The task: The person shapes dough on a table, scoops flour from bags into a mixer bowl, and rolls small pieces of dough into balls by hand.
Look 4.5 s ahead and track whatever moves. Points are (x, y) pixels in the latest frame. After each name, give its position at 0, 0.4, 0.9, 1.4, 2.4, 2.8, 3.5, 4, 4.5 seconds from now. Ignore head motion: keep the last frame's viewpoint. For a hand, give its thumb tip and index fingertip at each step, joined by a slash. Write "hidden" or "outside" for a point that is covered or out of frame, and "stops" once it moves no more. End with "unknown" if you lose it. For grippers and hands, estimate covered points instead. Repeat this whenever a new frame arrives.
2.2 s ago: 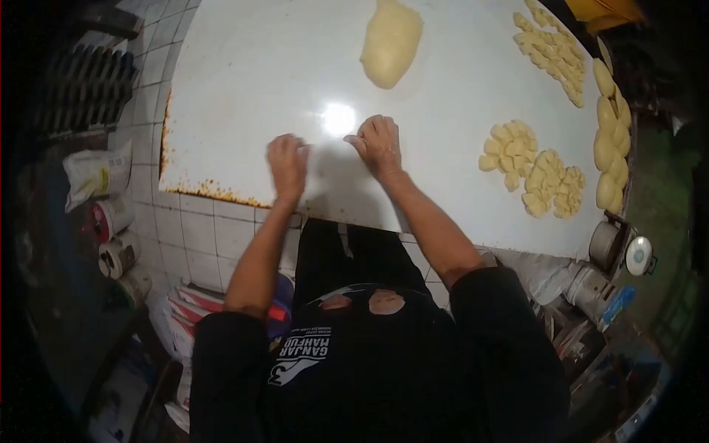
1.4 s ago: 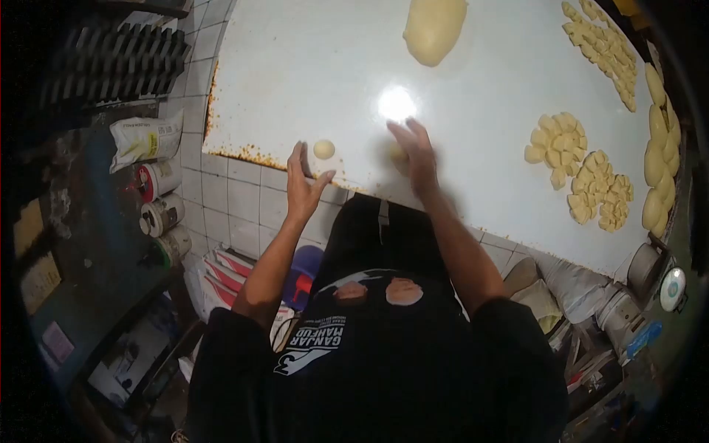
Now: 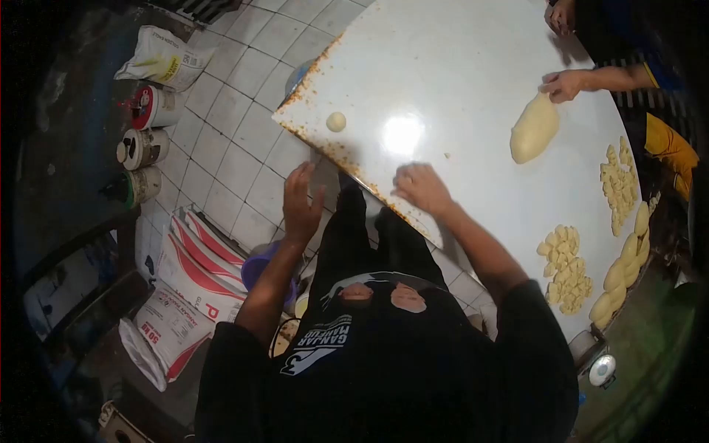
small dough ball: (414, 181) (403, 138) (423, 155) (396, 166) (332, 102) stops
small dough ball: hidden hidden hidden hidden hidden hidden (474, 240) (448, 217) (455, 209)
small dough ball: hidden hidden hidden hidden hidden hidden (549, 248) (532, 256) (501, 218)
left hand: (323, 188)/(311, 167) (326, 206)/(315, 188) (348, 134)/(349, 113) (342, 138)/(333, 110) (325, 127)/(309, 92) (458, 175)/(459, 156) (480, 238)/(482, 236) (457, 218)/(461, 215) (455, 221)/(467, 211)
right hand: (394, 192)/(399, 183) (375, 145)/(387, 143) (393, 150)/(403, 145) (409, 154)/(409, 138) (396, 153)/(403, 136) (526, 248)/(530, 249) (546, 245)/(549, 243) (528, 241)/(530, 241) (483, 202)/(496, 206)

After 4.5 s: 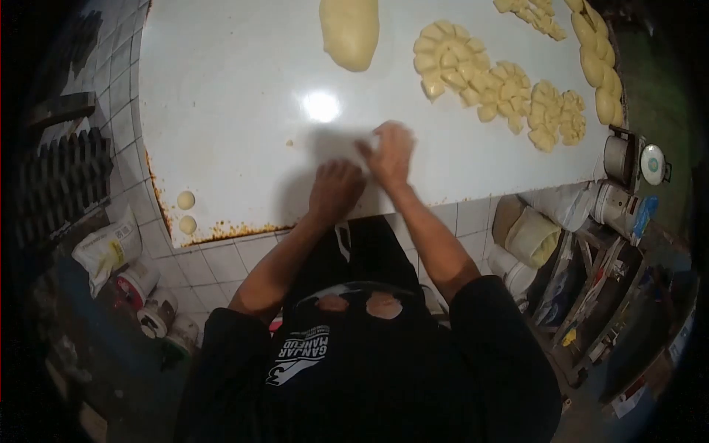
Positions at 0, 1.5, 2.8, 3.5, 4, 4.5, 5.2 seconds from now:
small dough ball: (341, 177) (314, 165) (287, 195) (332, 160) (360, 143) (201, 147) (172, 175)
small dough ball: (390, 142) (361, 134) (185, 167) (181, 179) (181, 179) (179, 179) (170, 194)
left hand: (354, 186)/(355, 166) (333, 163)/(325, 161) (278, 212)/(273, 203) (191, 197)/(173, 185) (269, 193)/(253, 176) (180, 185)/(166, 174) (178, 168)/(160, 155)
right hand: (360, 144)/(378, 133) (340, 144)/(347, 137) (164, 197)/(161, 173) (303, 188)/(309, 180) (330, 159)/(337, 150) (167, 180)/(167, 149) (323, 163)/(329, 152)

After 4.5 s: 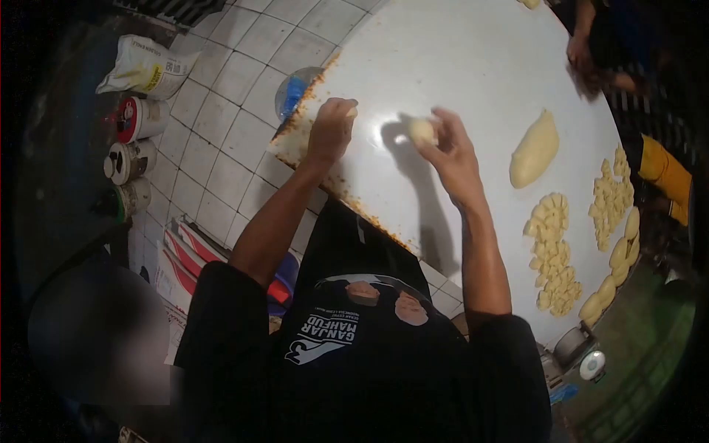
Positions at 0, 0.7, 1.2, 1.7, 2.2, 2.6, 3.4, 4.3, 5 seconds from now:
small dough ball: (421, 132) (344, 101) stops
small dough ball: (348, 112) (326, 112) stops
small dough ball: hidden hidden (496, 233) (426, 201) (448, 173) (443, 194) (412, 184) (396, 175) (413, 178)
small dough ball: hidden hidden hidden (476, 242) (480, 224) (468, 211) (465, 225) (477, 215) (459, 202)
left hand: (353, 121)/(354, 100) (410, 131)/(413, 106) (505, 244)/(500, 239) (426, 212)/(445, 197) (458, 190)/(457, 185) (448, 207)/(448, 201) (425, 194)/(428, 191) (408, 184)/(404, 182) (420, 186)/(421, 165)
right hand: (418, 140)/(431, 116) (472, 228)/(478, 224) (476, 240)/(481, 235) (485, 252)/(492, 252) (485, 215)/(499, 217) (471, 201)/(479, 205) (459, 224)/(470, 224) (469, 217)/(479, 214) (471, 210)/(485, 195)

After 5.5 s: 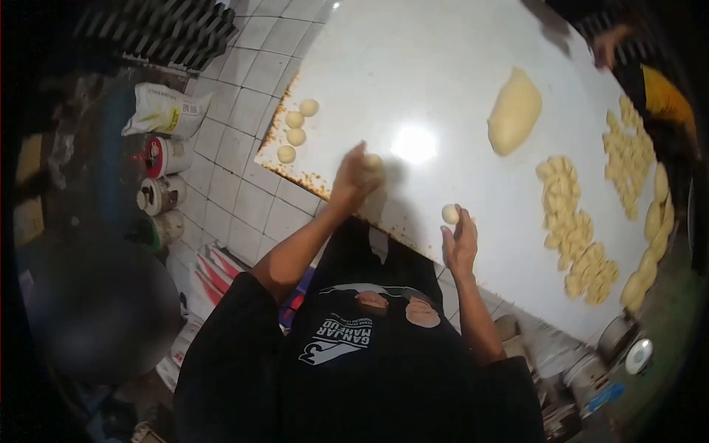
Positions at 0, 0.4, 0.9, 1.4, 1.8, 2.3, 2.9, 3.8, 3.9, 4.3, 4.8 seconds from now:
small dough ball: (309, 107) (309, 107) (312, 146) (364, 157) (353, 177) (353, 148) (335, 160) (336, 111) stops
small dough ball: (372, 165) (358, 177) (421, 203) (411, 161) (420, 183) (413, 153) (397, 146) (368, 135) (358, 161) (368, 160) (352, 139)
small dough ball: (451, 214) (337, 111) (326, 106) (326, 106) (326, 106) (326, 106) (326, 106) (326, 106) (326, 106) (318, 96) (315, 96)
left hand: (378, 180)/(363, 144) (357, 189)/(361, 178) (313, 144)/(306, 136) (366, 169)/(365, 164) (365, 170)/(360, 166) (368, 155)/(363, 152) (345, 170)/(321, 139) (307, 172)/(307, 157) (309, 171)/(310, 156) (312, 92)/(307, 80) (327, 109)/(334, 85)
right hand: (450, 229)/(459, 209) (315, 115)/(315, 96) (394, 205)/(398, 194) (385, 154)/(395, 153) (395, 173)/(405, 167) (392, 149)/(398, 148) (393, 171)/(403, 154) (330, 138)/(338, 128) (323, 164)/(330, 154) (344, 153)/(349, 145) (339, 157)/(352, 135)

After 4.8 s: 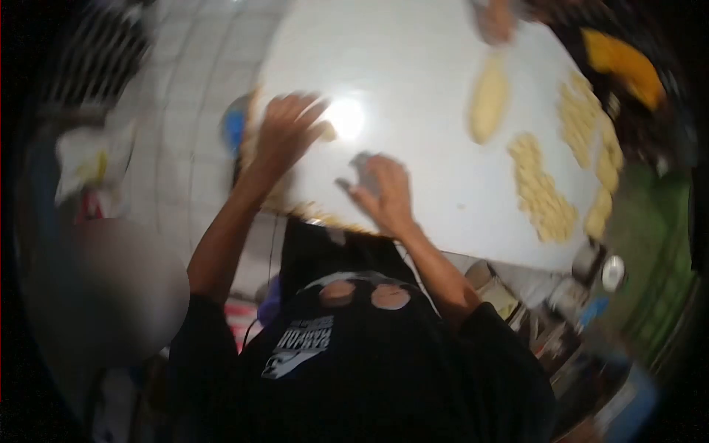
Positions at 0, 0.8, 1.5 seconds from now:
small dough ball: (342, 155) (308, 124) (308, 124)
left hand: (318, 131)/(326, 103) (497, 227)/(489, 220) (387, 189)/(382, 178)
right hand: (355, 188)/(367, 164) (484, 233)/(485, 227) (415, 202)/(420, 201)

